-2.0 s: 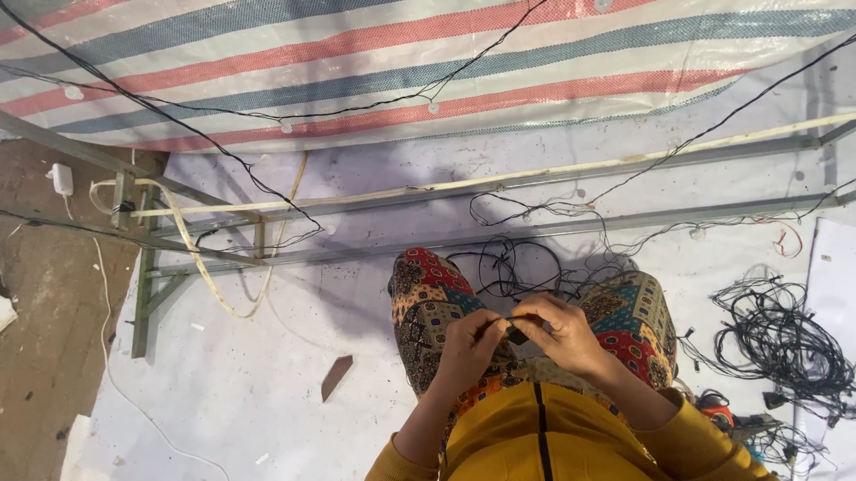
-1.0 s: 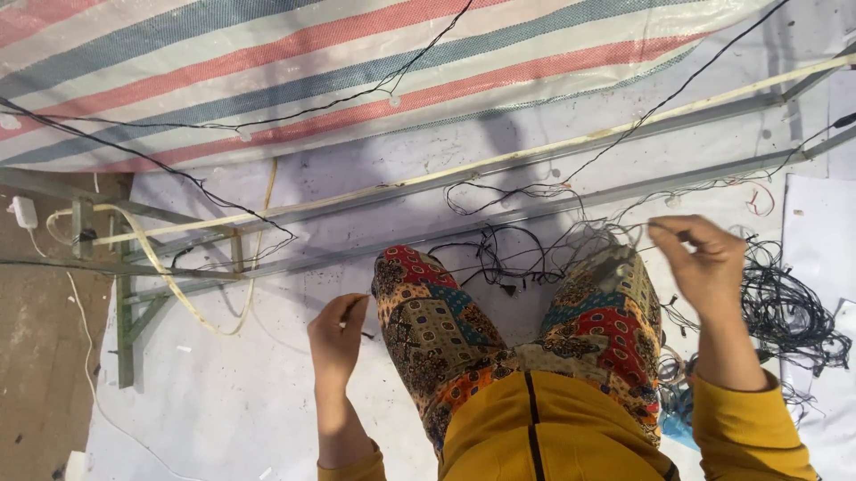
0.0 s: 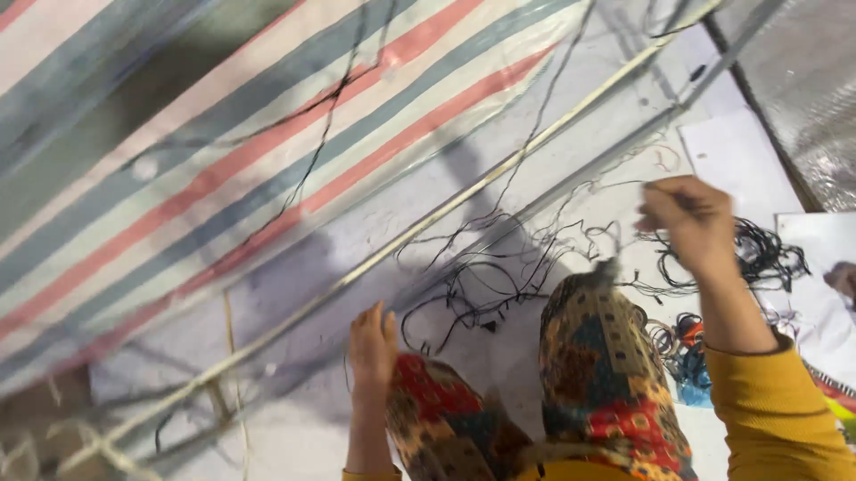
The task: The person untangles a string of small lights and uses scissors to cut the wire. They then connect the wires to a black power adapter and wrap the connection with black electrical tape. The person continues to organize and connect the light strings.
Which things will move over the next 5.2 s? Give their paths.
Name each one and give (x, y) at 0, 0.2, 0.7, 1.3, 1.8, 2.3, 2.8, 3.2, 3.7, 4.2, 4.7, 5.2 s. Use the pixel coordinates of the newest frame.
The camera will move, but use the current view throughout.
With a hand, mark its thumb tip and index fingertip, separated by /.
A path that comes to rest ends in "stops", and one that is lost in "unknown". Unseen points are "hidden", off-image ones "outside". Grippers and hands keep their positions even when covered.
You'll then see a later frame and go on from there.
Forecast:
black power adapter box: (603, 274) (547, 259) (516, 273) (502, 286) (495, 291) (517, 176) (592, 196) (730, 162) outside outside outside (821, 184)
bundle of thin black wires: (588, 234) (563, 231) (544, 277) (524, 294) (531, 301) (558, 252) (590, 269) (629, 235) (713, 233) (730, 242) (714, 234) (664, 244)
left hand: (393, 319)/(383, 304) (465, 308)/(446, 282) (523, 278)/(474, 244) (494, 306)/(484, 288) (510, 298)/(503, 284) (538, 186)/(518, 175) (592, 214)/(582, 185) (606, 283)/(613, 261) (561, 274)/(560, 282) (522, 268)/(516, 283) (514, 277)/(509, 266) (672, 296)/(642, 204)
right hand: (648, 193)/(646, 191) (598, 195)/(593, 196) (537, 229)/(534, 230) (523, 244)/(518, 247) (545, 240)/(534, 239) (634, 209)/(656, 186) (583, 237)/(589, 214) (695, 182)/(696, 172) outside outside outside (792, 193)/(778, 189)

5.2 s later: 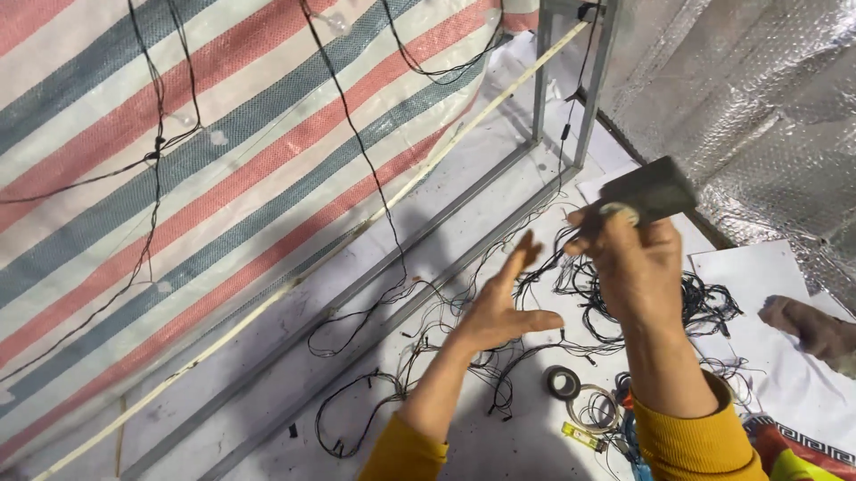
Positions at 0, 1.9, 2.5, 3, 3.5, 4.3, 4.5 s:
black power adapter box: (646, 192) hidden hidden (787, 170) (515, 274) (569, 238) (578, 233)
bundle of thin black wires: (542, 270) (618, 246) (611, 253) (546, 271) (477, 282) (507, 265) (505, 262)
left hand: (564, 320)/(531, 237) (471, 302)/(467, 310) (455, 291)/(445, 307) (468, 289)/(463, 301) (488, 287)/(485, 302) (487, 283)/(489, 259) (479, 282)/(480, 264)

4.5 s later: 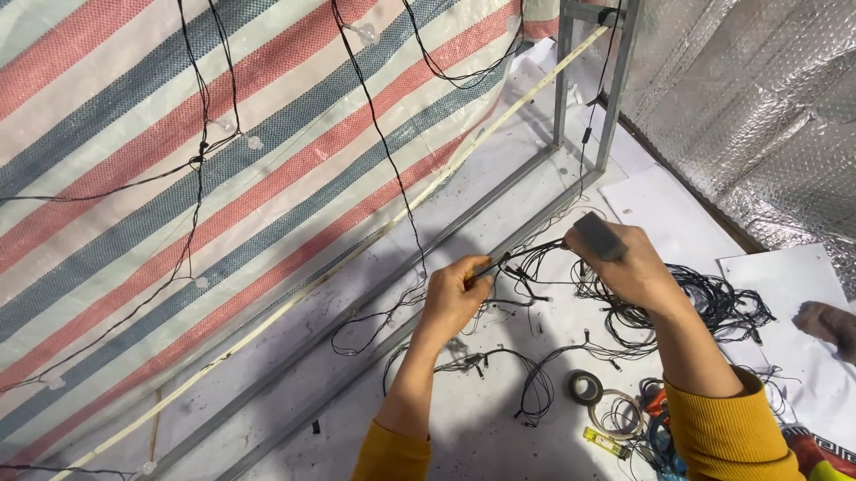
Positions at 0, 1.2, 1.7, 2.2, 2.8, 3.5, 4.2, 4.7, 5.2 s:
black power adapter box: (598, 237) (593, 237) (604, 224) (629, 217) (671, 205) (620, 229) (606, 223) (553, 248) (749, 205)
bundle of thin black wires: (522, 263) (515, 266) (517, 248) (533, 238) (550, 239) (542, 259) (536, 253) (509, 292) (544, 278)
left hand: (495, 283)/(496, 265) (494, 260)/(484, 242) (524, 278)/(509, 268) (508, 271)/(508, 276) (500, 286)/(512, 285) (531, 276)/(531, 269) (520, 279)/(516, 273) (509, 286)/(508, 281) (440, 318)/(436, 294)
right hand: (572, 246)/(571, 249) (564, 244)/(567, 256) (567, 238)/(563, 244) (593, 222)/(587, 226) (641, 201)/(627, 215) (583, 245)/(572, 245) (572, 235)/(575, 250) (540, 258)/(534, 256) (702, 180)/(631, 206)

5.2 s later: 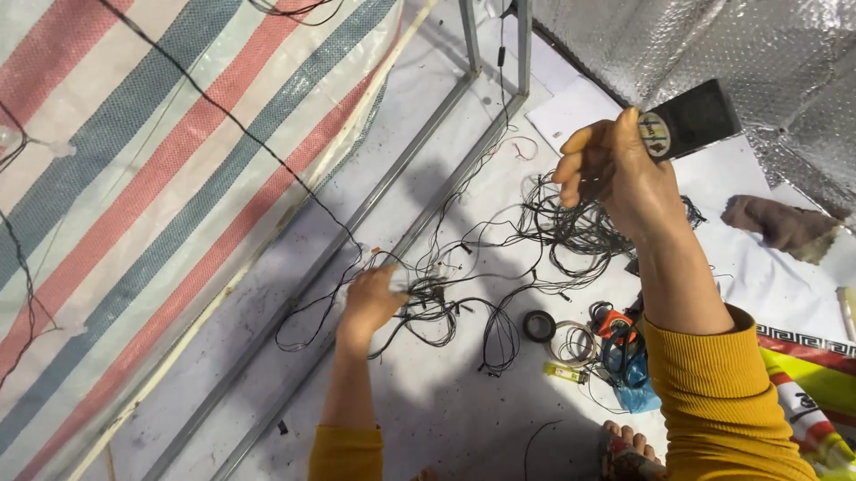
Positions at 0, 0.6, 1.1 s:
black power adapter box: (689, 122) (692, 118) (732, 107)
bundle of thin black wires: (488, 240) (514, 237) (529, 235)
left hand: (403, 292)/(395, 268) (497, 270)/(497, 250) (488, 249)/(505, 249)
right hand: (636, 102)/(568, 142) (647, 101)/(570, 138) (697, 82)/(617, 113)

